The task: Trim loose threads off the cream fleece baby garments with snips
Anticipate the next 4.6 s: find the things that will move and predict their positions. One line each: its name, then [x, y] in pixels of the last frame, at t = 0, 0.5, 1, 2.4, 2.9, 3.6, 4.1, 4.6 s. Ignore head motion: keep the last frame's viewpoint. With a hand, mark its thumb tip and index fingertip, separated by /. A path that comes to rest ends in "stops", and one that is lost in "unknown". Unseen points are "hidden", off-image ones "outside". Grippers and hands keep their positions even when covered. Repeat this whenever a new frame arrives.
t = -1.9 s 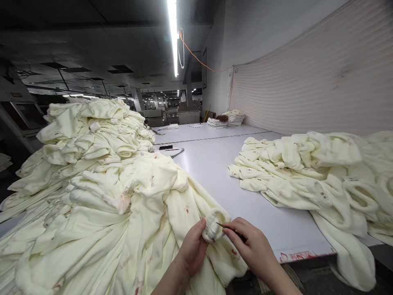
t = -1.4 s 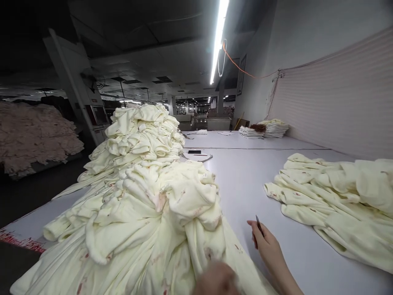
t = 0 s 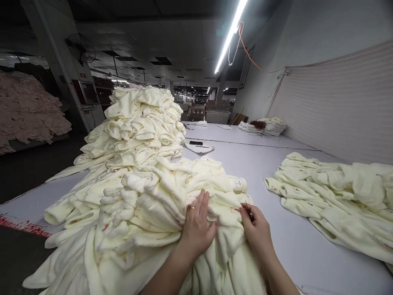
black thread snips: [249, 212] [292, 234] [298, 256] [296, 255] [300, 275] [283, 258] [288, 266] [297, 260]
cream fleece baby garment: [222, 220] [238, 232] [252, 236] [254, 223] [256, 222] [255, 225] [256, 224] [251, 222]
left hand: [211, 221]/[210, 194] [202, 237]/[214, 239] [257, 279]/[263, 257] [259, 246]/[262, 246] [251, 240]/[260, 244] [264, 250]/[270, 252] [262, 256]/[269, 258] [253, 243]/[252, 247]
right hand: [241, 209]/[238, 208] [279, 221]/[279, 214] [287, 246]/[279, 253] [278, 248]/[276, 239] [289, 279]/[279, 261] [286, 257]/[277, 249] [281, 260]/[274, 255] [289, 256]/[278, 248]

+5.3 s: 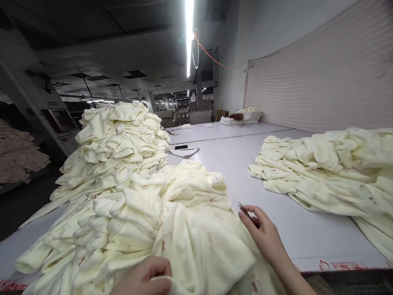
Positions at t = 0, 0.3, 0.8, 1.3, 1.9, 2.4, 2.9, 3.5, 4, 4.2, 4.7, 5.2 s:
black thread snips: [247, 215] [224, 180] [254, 206] [248, 204] [241, 205] [214, 184] [235, 188] [228, 190] [235, 197] [231, 202] [224, 185] [230, 197]
cream fleece baby garment: [200, 254] [210, 251] hidden hidden hidden hidden hidden hidden hidden hidden hidden hidden
cream fleece baby garment: [200, 188] [199, 188] [216, 194] [219, 196] [204, 222] [202, 220] hidden hidden hidden hidden hidden hidden
cream fleece baby garment: hidden hidden [196, 169] [196, 169] [196, 169] [191, 183] [205, 185] [207, 181] [208, 184] [208, 192] [185, 231] hidden
left hand: [167, 284]/[164, 286] [183, 275]/[184, 273] [219, 219]/[224, 214] [222, 233]/[227, 232] [191, 241]/[193, 244] [201, 231]/[200, 234] [213, 214]/[209, 204] [217, 200]/[212, 188] [211, 199]/[212, 192] [206, 198]/[212, 198] [205, 245]/[208, 259] unknown
right hand: [240, 213]/[241, 211] [217, 180]/[221, 181] [240, 203]/[242, 206] [238, 201]/[239, 203] [234, 203]/[228, 203] [207, 180]/[207, 183] [225, 185]/[227, 189] [221, 186]/[221, 195] [225, 196]/[224, 199] [222, 202]/[220, 198] [218, 184]/[218, 178] [222, 197]/[220, 194]

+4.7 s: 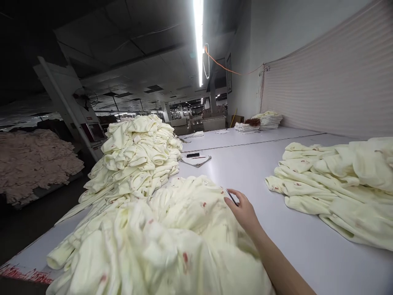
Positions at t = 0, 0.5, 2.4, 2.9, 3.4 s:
black thread snips: [233, 199] [240, 214] [253, 207] [243, 204] [249, 235]
right hand: [226, 197]/[227, 191] [230, 213]/[230, 209] [244, 206]/[241, 204] [234, 204]/[235, 202] [238, 236]/[238, 232]

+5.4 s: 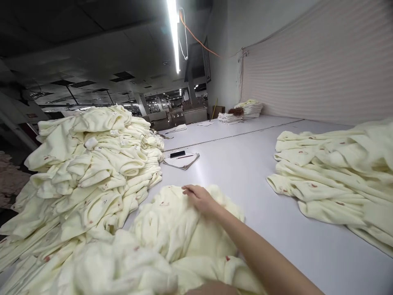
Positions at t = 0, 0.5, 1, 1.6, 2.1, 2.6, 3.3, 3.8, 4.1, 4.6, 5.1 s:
black thread snips: hidden [192, 210] [261, 249] outside outside outside outside outside outside [233, 243] [217, 254]
cream fleece baby garment: [224, 217] [229, 230] outside outside hidden outside hidden outside outside outside outside
cream fleece baby garment: hidden hidden hidden hidden hidden hidden hidden [227, 279] [227, 279] [215, 266] [208, 248]
right hand: [189, 192]/[184, 190] [196, 215]/[192, 215] [256, 255]/[249, 245] outside outside outside outside outside outside [225, 247]/[226, 244] [211, 263]/[204, 252]

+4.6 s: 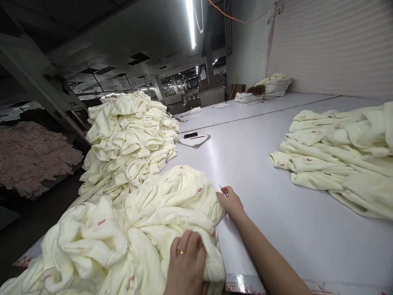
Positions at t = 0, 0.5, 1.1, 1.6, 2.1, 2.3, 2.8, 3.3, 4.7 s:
black thread snips: [223, 192] [211, 195] [211, 192] [210, 197] [212, 202] [214, 201] [208, 208] [192, 218] [188, 176]
cream fleece baby garment: [200, 246] [214, 230] [214, 230] [214, 230] [214, 230] [214, 230] hidden hidden hidden
cream fleece baby garment: [209, 201] [204, 189] [201, 190] [201, 197] [197, 202] [195, 205] [189, 209] [186, 222] [182, 210]
cream fleece baby garment: hidden hidden hidden hidden hidden hidden hidden [178, 181] [173, 199]
left hand: [206, 270]/[211, 258] [207, 201]/[206, 197] [203, 197]/[205, 193] [199, 198]/[203, 194] unknown
right hand: [217, 193]/[219, 193] [206, 199]/[203, 194] [204, 193]/[201, 187] [204, 198]/[203, 199] [206, 202]/[203, 204] [208, 202]/[205, 197] [205, 207]/[201, 203] [194, 219]/[188, 219] [183, 179]/[182, 178]

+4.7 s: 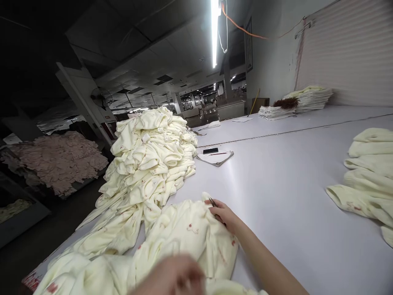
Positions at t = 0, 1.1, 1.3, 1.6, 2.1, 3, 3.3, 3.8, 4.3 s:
black thread snips: [214, 203] [250, 229] [240, 227] [245, 232] [248, 246] [247, 259] [254, 243] [255, 253] [251, 259]
cream fleece baby garment: [193, 234] [216, 247] [216, 254] [217, 259] [223, 270] [221, 273] [227, 264] [215, 259] [215, 258]
left hand: [185, 245]/[191, 239] [221, 216]/[222, 211] [222, 223]/[224, 216] [220, 227]/[223, 220] [212, 246]/[221, 247] [205, 254]/[215, 262] [218, 268]/[226, 291] outside outside
right hand: [208, 208]/[205, 205] [245, 230]/[242, 225] [237, 227]/[232, 223] [239, 231]/[235, 229] [237, 248]/[239, 248] [240, 256]/[232, 255] [246, 241]/[241, 238] [249, 258]/[244, 250] [247, 256]/[241, 260]

